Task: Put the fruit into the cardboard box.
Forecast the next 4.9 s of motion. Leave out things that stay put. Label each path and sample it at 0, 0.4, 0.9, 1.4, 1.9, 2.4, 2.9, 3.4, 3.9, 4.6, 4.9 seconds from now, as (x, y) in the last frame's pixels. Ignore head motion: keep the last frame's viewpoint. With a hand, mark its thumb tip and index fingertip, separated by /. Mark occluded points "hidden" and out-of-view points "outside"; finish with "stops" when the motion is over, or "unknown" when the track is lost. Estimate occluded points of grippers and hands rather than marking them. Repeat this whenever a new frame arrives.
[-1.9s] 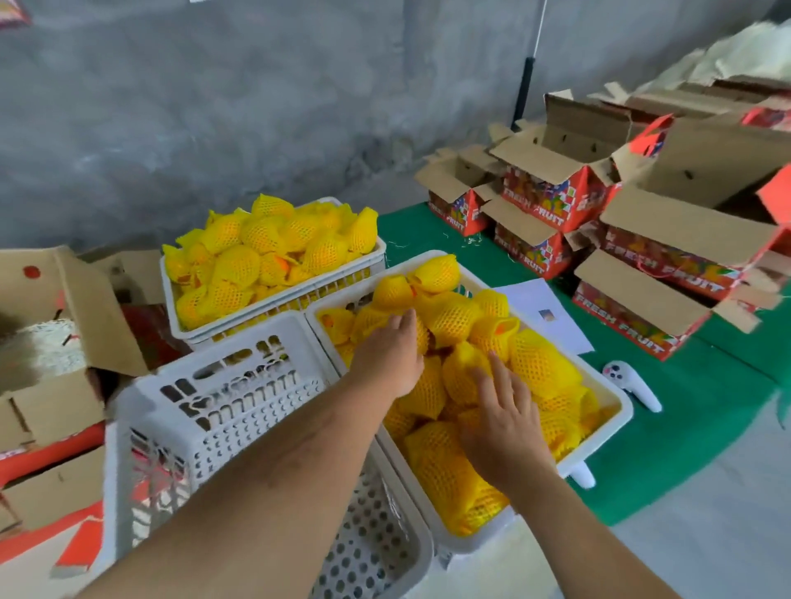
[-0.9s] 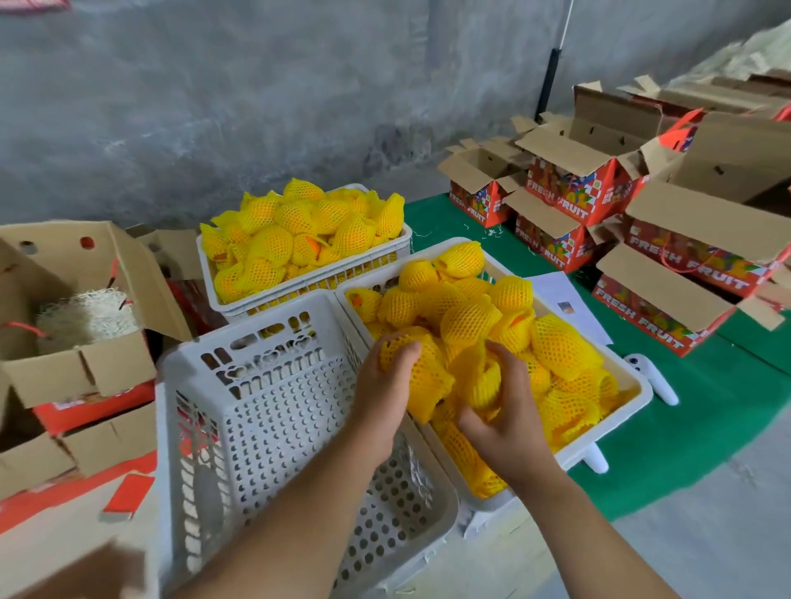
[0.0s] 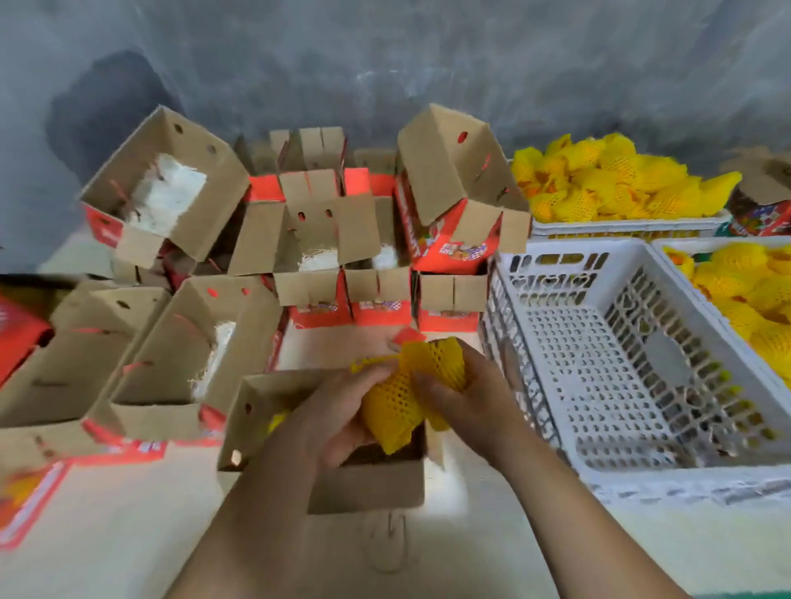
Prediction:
fruit in yellow foam net: (389, 405) (266, 417) (262, 417) (267, 429) (279, 425) stops
fruit in yellow foam net: (436, 373) (348, 415) (351, 417) (342, 423) stops
fruit in yellow foam net: outside outside outside outside outside outside outside (789, 358) outside (402, 373) (360, 430)
left hand: (404, 364)/(403, 374) (250, 376)/(260, 380) (246, 380)/(251, 379) (219, 371)/(251, 374) (337, 367)/(347, 370) (771, 377)/(787, 378) outside outside outside/(777, 339) (341, 360)/(362, 357) (294, 423)/(306, 415)
right hand: (418, 374)/(419, 353) (328, 419)/(341, 405) (313, 428)/(304, 423) (267, 460)/(272, 440) (360, 407)/(343, 392) (771, 381)/(768, 360) outside (770, 382)/outside outside (384, 376)/(405, 351) (363, 462)/(369, 455)

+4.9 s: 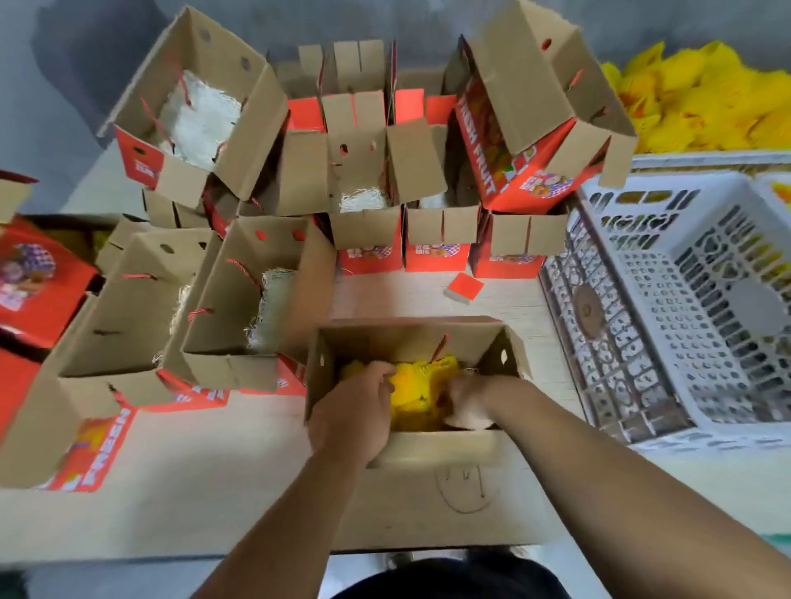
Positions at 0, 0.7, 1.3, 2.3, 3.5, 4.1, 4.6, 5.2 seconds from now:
open cardboard fruit box: (414, 389) (410, 385) (466, 374) hidden hidden hidden hidden (470, 371)
fruit in yellow foam net: (438, 380) (500, 370) stops
left hand: (380, 374)/(388, 366) (436, 397)/(412, 411) (500, 417)/(484, 398) outside outside outside outside outside
right hand: (445, 413)/(446, 404) (453, 441)/(459, 417) (542, 413)/(533, 407) outside outside outside outside outside

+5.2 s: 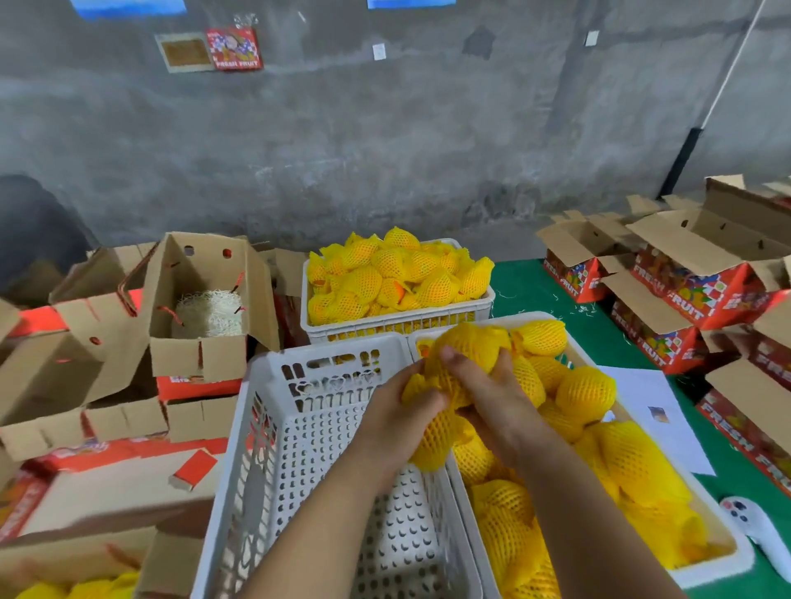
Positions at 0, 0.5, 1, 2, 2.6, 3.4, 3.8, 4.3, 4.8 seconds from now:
fruit in yellow foam net: (431, 426) (140, 504) outside outside outside hidden hidden hidden hidden
fruit in yellow foam net: (467, 354) (142, 427) outside outside hidden hidden hidden hidden hidden
fruit in yellow foam net: hidden hidden hidden hidden hidden (479, 409) (479, 409) (480, 411) (407, 421)
fruit in yellow foam net: (520, 386) (520, 386) (520, 386) (520, 386) (520, 386) (520, 386) (520, 386) (521, 398) (474, 391)
left hand: (443, 395)/(456, 369) (179, 454)/(191, 448) outside outside (40, 592)/(67, 580) (480, 421)/(489, 391) (488, 436)/(475, 387) (491, 433)/(483, 387) (399, 390)/(409, 381)
right hand: (442, 349)/(461, 336) (146, 446)/(210, 400) outside/(25, 500) outside/(85, 579) (54, 588)/(38, 573) (520, 429)/(527, 387) (522, 427)/(535, 382) (499, 414)/(537, 378) (454, 400)/(473, 374)

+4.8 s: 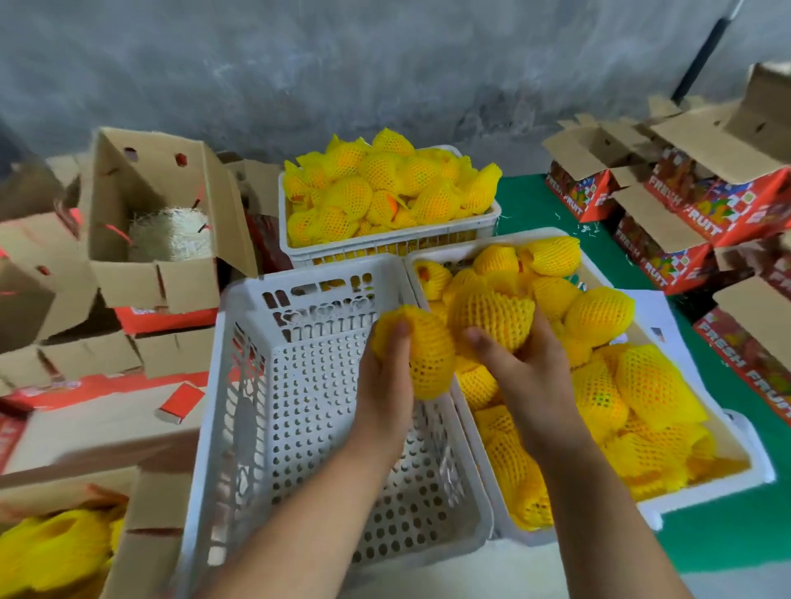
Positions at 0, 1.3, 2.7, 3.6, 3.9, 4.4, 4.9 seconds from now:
fruit in yellow foam net: (415, 351) outside outside outside outside outside outside
fruit in yellow foam net: (492, 315) (105, 536) (76, 537) stops
left hand: (405, 315)/(414, 305) outside outside outside outside (48, 536)/(73, 520) (491, 427)/(496, 419)
right hand: (470, 326)/(491, 295) (99, 508)/(173, 480) outside outside outside (60, 506)/(32, 514) (504, 411)/(505, 398)

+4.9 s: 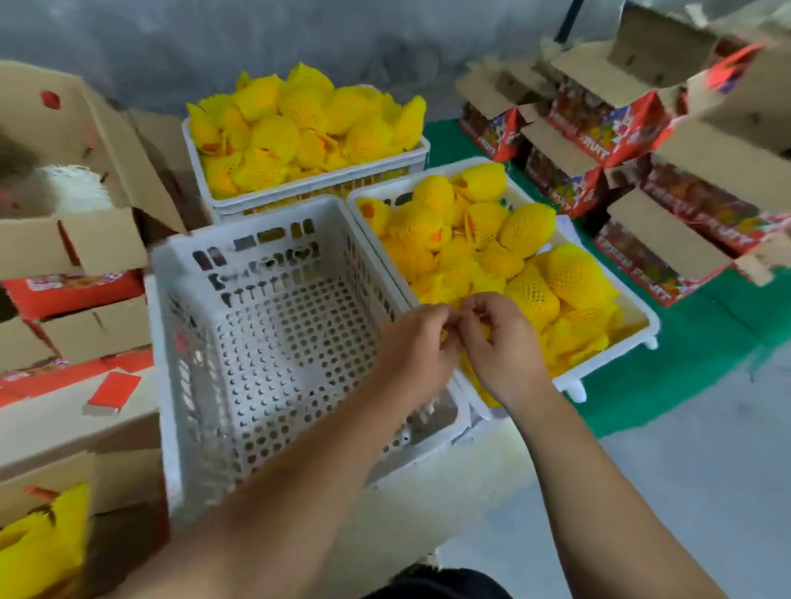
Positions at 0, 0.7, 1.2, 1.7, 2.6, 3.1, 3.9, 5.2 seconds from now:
fruit in yellow foam net: (22, 546) (22, 546) (22, 546) (22, 546) (22, 546) (22, 546) (22, 546) outside
fruit in yellow foam net: hidden (490, 331) (488, 307) (478, 302) (385, 307) outside outside outside
fruit in yellow foam net: (531, 296) (531, 296) (531, 296) (529, 293) (456, 301) outside outside outside
left hand: (455, 329)/(457, 324) (495, 329)/(484, 314) (522, 328)/(489, 273) (504, 324)/(477, 262) (400, 301)/(368, 270) outside outside outside
right hand: (463, 314)/(462, 304) (553, 288)/(591, 251) (501, 292)/(491, 291) (513, 295)/(550, 292) (446, 322)/(483, 253) outside outside outside

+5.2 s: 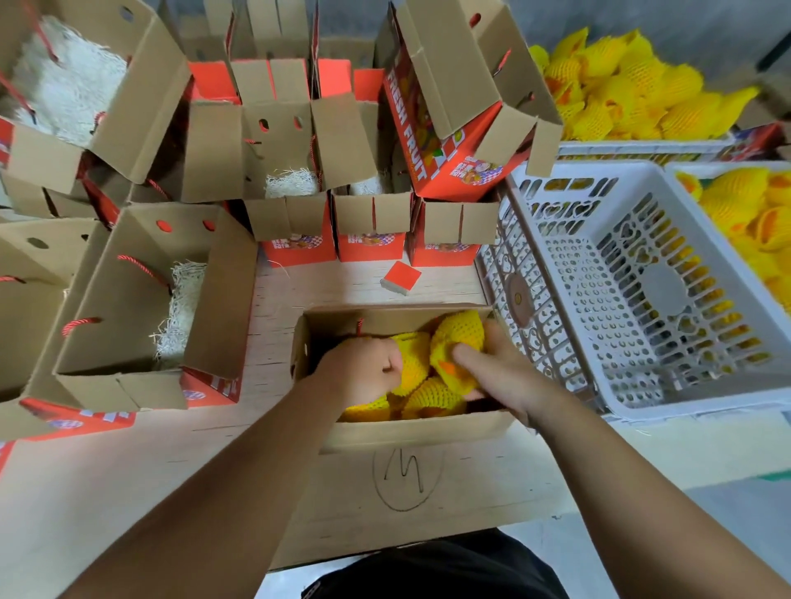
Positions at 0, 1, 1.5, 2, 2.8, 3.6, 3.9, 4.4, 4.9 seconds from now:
fruit in yellow foam net: (457, 350) (437, 369) (456, 370) (455, 353) (508, 352) hidden hidden hidden hidden
fruit in yellow foam net: (367, 401) (337, 397) (337, 397) (337, 397) (337, 397) hidden hidden hidden hidden
left hand: (398, 369)/(399, 372) (433, 401)/(406, 365) (441, 391)/(412, 381) (432, 397)/(411, 383) (669, 316)/(668, 315) outside outside outside outside
right hand: (450, 350)/(453, 333) (436, 352)/(444, 347) (471, 399)/(449, 351) (466, 402)/(440, 374) (681, 317)/(681, 315) outside outside (780, 307)/outside outside

